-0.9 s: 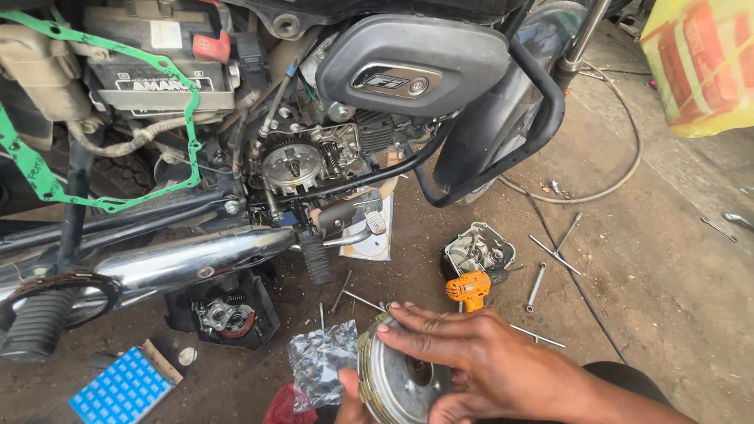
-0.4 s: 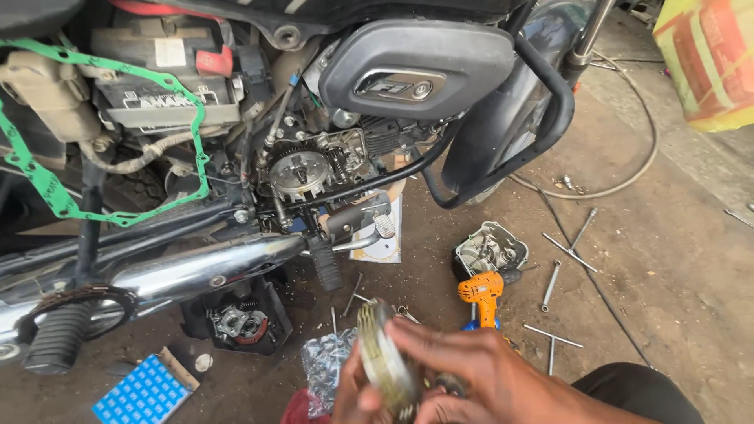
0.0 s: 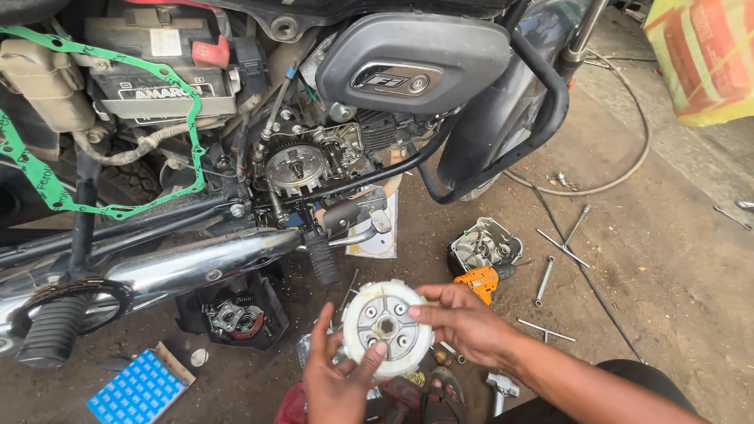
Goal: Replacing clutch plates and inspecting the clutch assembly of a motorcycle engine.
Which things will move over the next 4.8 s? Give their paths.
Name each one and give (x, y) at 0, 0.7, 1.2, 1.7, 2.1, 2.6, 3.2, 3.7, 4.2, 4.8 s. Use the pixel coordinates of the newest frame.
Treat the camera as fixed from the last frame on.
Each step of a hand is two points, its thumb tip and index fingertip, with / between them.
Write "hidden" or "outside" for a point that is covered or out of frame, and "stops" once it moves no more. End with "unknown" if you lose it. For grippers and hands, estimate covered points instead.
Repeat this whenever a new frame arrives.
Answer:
round silver clutch hub with plates: (386, 327) (305, 369) (229, 396) (223, 375) (232, 370) (236, 367) (229, 381) (233, 373) (232, 370) (250, 341)
left hand: (384, 352)/(335, 307) (310, 387)/(302, 383) (239, 412)/(232, 415) (233, 389)/(226, 388) (241, 386)/(229, 384) (246, 382)/(230, 381) (240, 391)/(223, 395) (242, 386)/(228, 390) (240, 383)/(228, 384) (267, 358)/(249, 356)
right hand: (410, 311)/(397, 307) (361, 338)/(362, 336) (237, 332)/(234, 325) (241, 318)/(231, 315) (231, 344)/(213, 345) (224, 351)/(244, 338) (253, 303)/(249, 296) (225, 294)/(209, 287) (207, 307)/(220, 310) (259, 352)/(247, 346)

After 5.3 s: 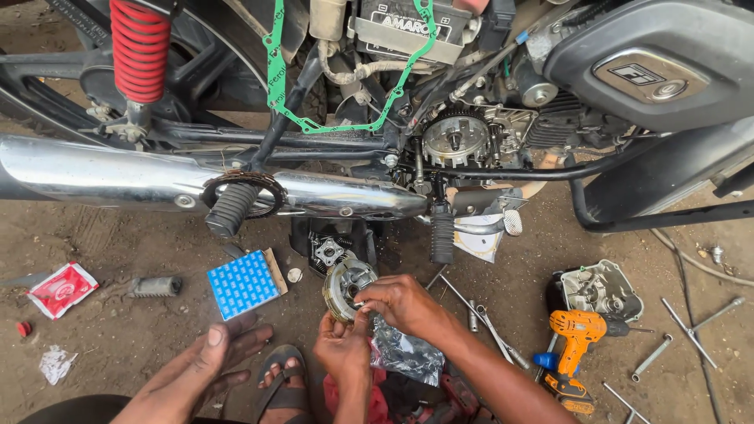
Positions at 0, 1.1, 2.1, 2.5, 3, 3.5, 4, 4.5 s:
round silver clutch hub with plates: (351, 290) (349, 292) (346, 297) (355, 297) (364, 263) stops
dark grey rag: hidden hidden hidden hidden (442, 415) (442, 415) (428, 393) (467, 371)
left hand: (363, 311)/(345, 301) (361, 311)/(343, 302) (349, 320)/(333, 310) (351, 313)/(340, 308) (351, 267)/(346, 282) (320, 300)/(315, 320) (339, 292)/(363, 296) (393, 339)/(445, 335)
right hand: (365, 309)/(360, 299) (355, 302)/(375, 304) (344, 316)/(369, 307) (370, 289)/(388, 307) (405, 313)/(418, 317) (370, 410)/(367, 393) (413, 391)/(417, 373) (435, 393)/(423, 354)

